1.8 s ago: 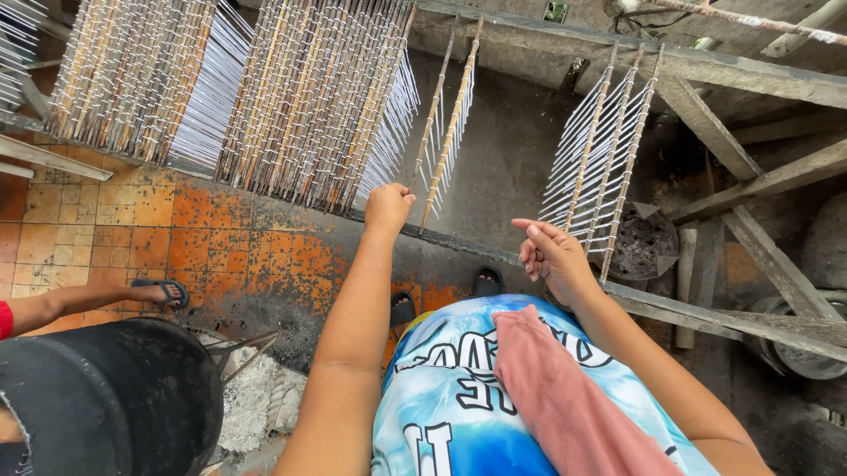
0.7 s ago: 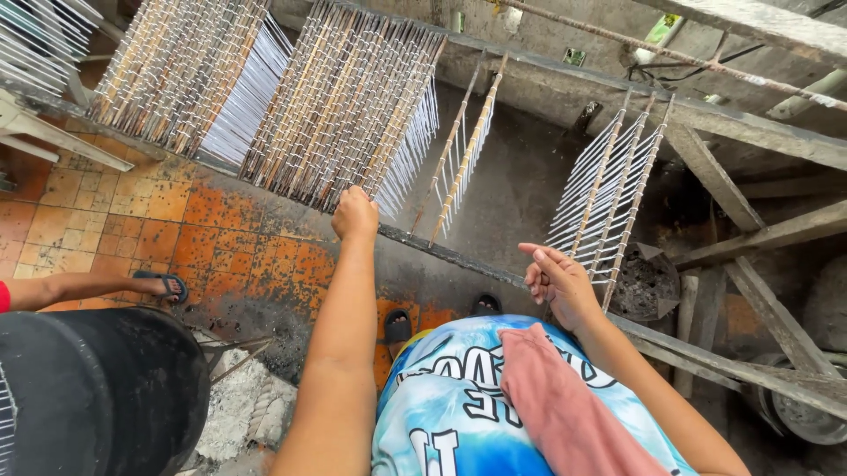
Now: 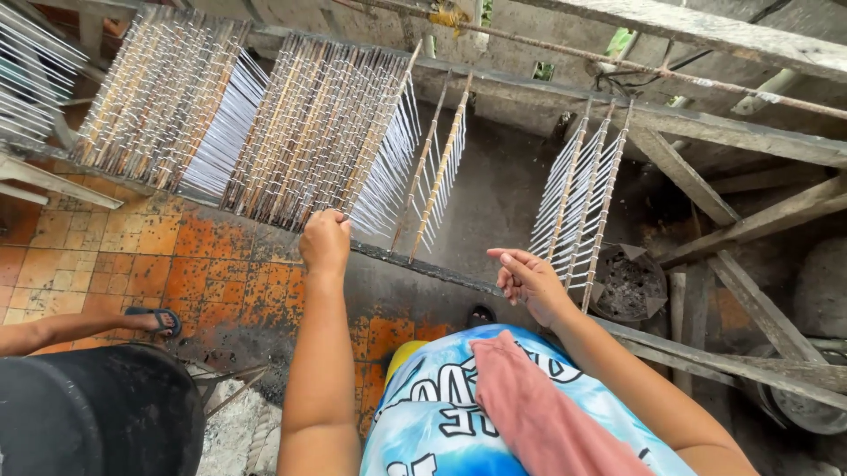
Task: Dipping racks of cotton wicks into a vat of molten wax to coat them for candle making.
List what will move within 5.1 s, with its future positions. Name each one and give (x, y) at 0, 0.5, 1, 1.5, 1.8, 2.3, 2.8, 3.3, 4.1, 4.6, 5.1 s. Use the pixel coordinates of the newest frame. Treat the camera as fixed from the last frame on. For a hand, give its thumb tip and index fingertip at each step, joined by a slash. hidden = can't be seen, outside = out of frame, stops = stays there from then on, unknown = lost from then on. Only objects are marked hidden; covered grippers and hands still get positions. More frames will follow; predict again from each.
wooden rod with white cotton wicks: (383, 130) (205, 138) outside outside outside outside outside outside outside outside outside
left hand: (347, 226)/(342, 222) (143, 280)/(123, 274) outside outside outside outside outside outside outside outside outside
right hand: (502, 256)/(491, 252) (461, 230)/(448, 221) (235, 257)/(222, 243) (7, 370)/(4, 400) outside outside outside outside outside outside outside

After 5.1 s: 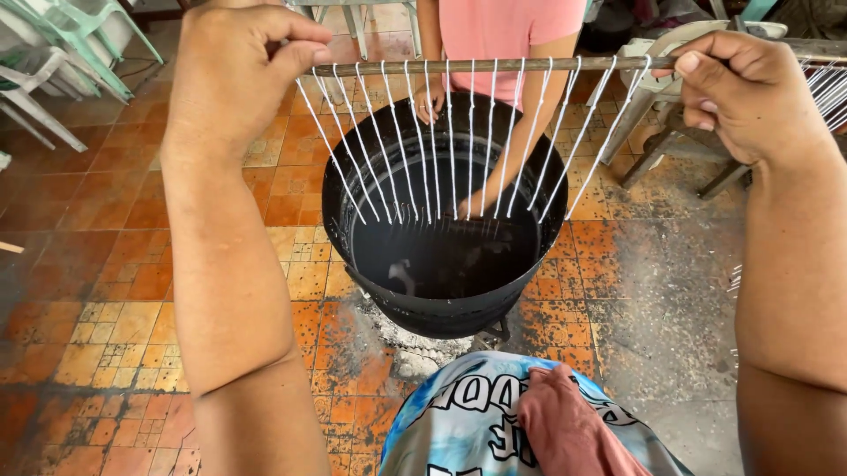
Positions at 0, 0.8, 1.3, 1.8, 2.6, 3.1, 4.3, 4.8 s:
wooden rod with white cotton wicks: (443, 69) (448, 121) (450, 160) (438, 201) (450, 212) (452, 215) (455, 129) (465, 134)
left hand: (330, 46)/(328, 35) (410, 124)/(407, 121) (415, 163)/(414, 158) (413, 199)/(414, 195) (436, 211)/(436, 210) (438, 213)/(437, 211) (418, 131)/(413, 123) (420, 140)/(419, 140)
right hand: (682, 59)/(670, 70) (615, 115)/(608, 115) (586, 164)/(596, 144) (511, 245)/(509, 244) (480, 249)/(488, 257) (482, 245)/(489, 254) (636, 406)/(646, 419) unknown

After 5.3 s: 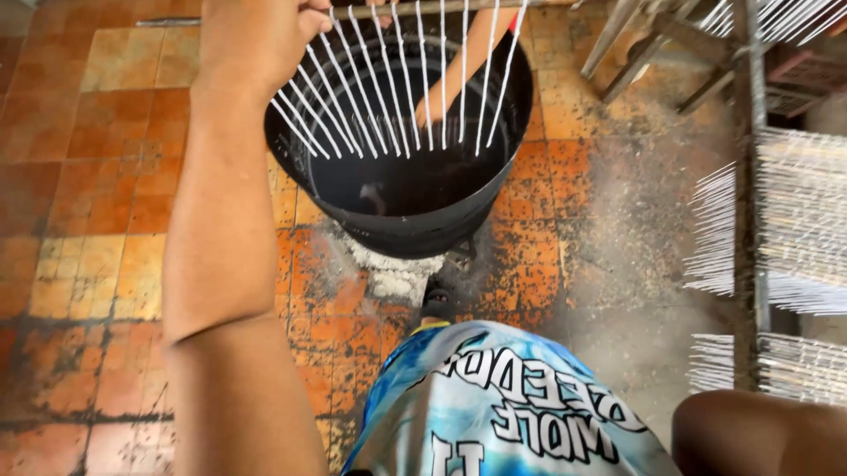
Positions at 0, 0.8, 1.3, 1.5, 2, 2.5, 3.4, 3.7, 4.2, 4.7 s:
wooden rod with white cotton wicks: (371, 16) (382, 109) (397, 125) (401, 131) (406, 136) (396, 139) (364, 19) (359, 25) (349, 14) (357, 25)
left hand: (323, 28)/(319, 23) (356, 111)/(355, 106) (381, 125)/(382, 126) (387, 131)/(387, 131) (388, 136)/(387, 135) (376, 139)/(379, 137) (331, 29)/(327, 23) outside (262, 28)/(261, 24) (278, 38)/(271, 25)

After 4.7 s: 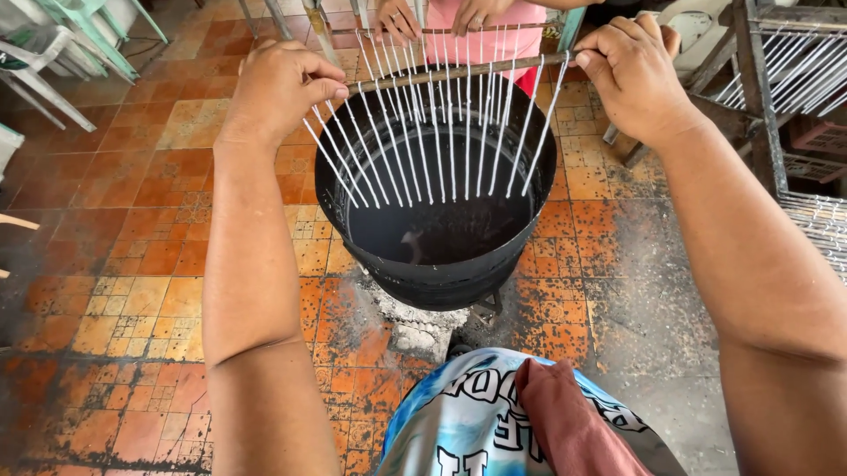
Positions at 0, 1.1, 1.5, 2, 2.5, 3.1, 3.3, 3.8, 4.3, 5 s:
wooden rod with white cotton wicks: (410, 81) (418, 95) (424, 105) (418, 102) (415, 119) (422, 150) (421, 161) (433, 171) (439, 185) (433, 191)
left hand: (347, 90)/(342, 80) (376, 111)/(373, 83) (388, 118)/(389, 104) (377, 110)/(377, 101) (380, 124)/(379, 114) (392, 154)/(393, 150) (396, 164)/(398, 161) (417, 172)/(417, 171) (420, 188)/(419, 187) (418, 193)/(417, 193)
right hand: (587, 52)/(584, 62) (560, 79)/(556, 87) (550, 96)/(550, 90) (495, 215)/(501, 222) (473, 230)/(491, 243) (473, 233)/(487, 245) (475, 236)/(488, 246) (478, 232)/(489, 240) (478, 234)/(491, 243) (473, 237)/(487, 247)

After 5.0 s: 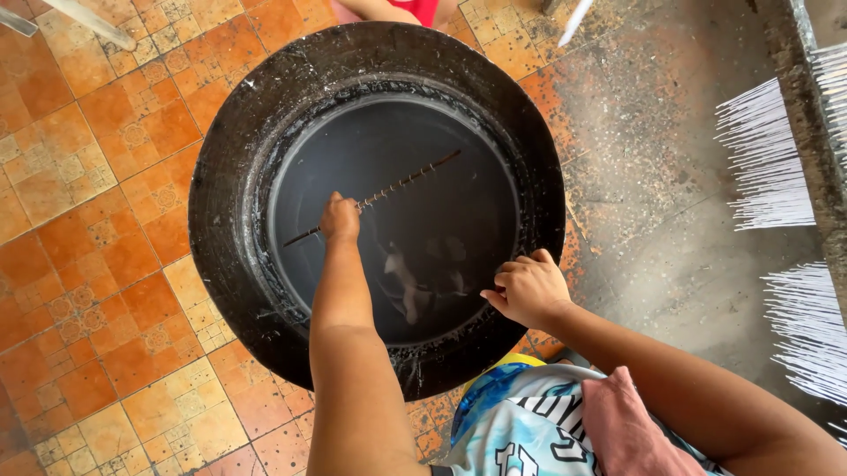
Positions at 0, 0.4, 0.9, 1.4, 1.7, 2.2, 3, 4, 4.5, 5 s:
wooden rod with white cotton wicks: (373, 198) (365, 188) (310, 146) (281, 193) (291, 208) (391, 183) (389, 205) (383, 216) (387, 209) (367, 191)
left hand: (358, 211)/(356, 209) (342, 204)/(341, 199) (274, 175)/(279, 172) (256, 226)/(248, 222) (281, 234)/(269, 234) (399, 202)/(384, 201) (407, 220)/(402, 225) (399, 228)/(395, 232) (402, 222)/(401, 231) (377, 211)/(360, 227)
right hand: (486, 293)/(506, 295) (485, 288)/(502, 290) (493, 290)/(515, 295) (502, 277)/(499, 274) (550, 269)/(542, 264) (641, 319)/(645, 312) (621, 373)/(628, 370) (632, 390)/(636, 388) (636, 386)/(636, 386) (635, 351)/(634, 347)

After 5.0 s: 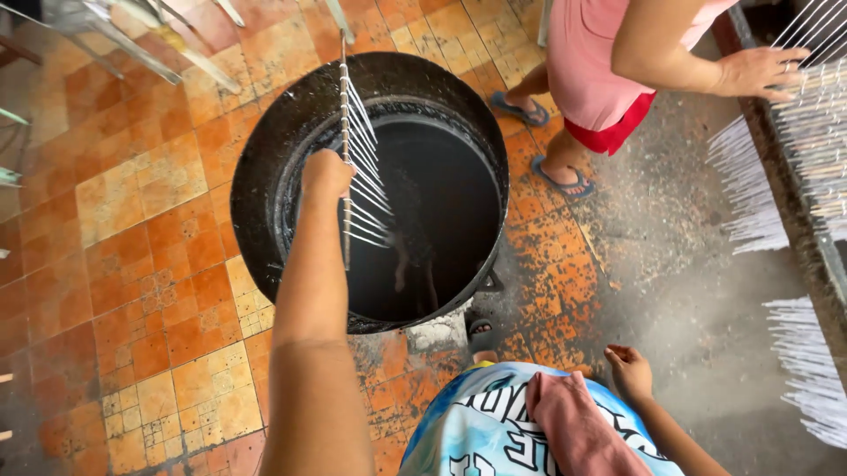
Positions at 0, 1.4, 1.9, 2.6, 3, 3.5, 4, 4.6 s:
wooden rod with white cotton wicks: (347, 152) (265, 177) (246, 176) (238, 182) (233, 176) (238, 153) (217, 131) (251, 116)
left hand: (353, 168)/(340, 181) (233, 209)/(217, 192) (361, 143)/(346, 125) (333, 155)/(326, 147) (300, 161)/(291, 148) (111, 141)/(125, 125) (87, 194)/(79, 176) (88, 177)/(86, 161)
right hand: (605, 348)/(608, 347) (466, 104)/(456, 93) (465, 112)/(466, 109) (467, 113)/(469, 106) (468, 109)/(466, 103) (489, 90)/(484, 78) (542, 14)/(541, 12) (573, 9)/outside

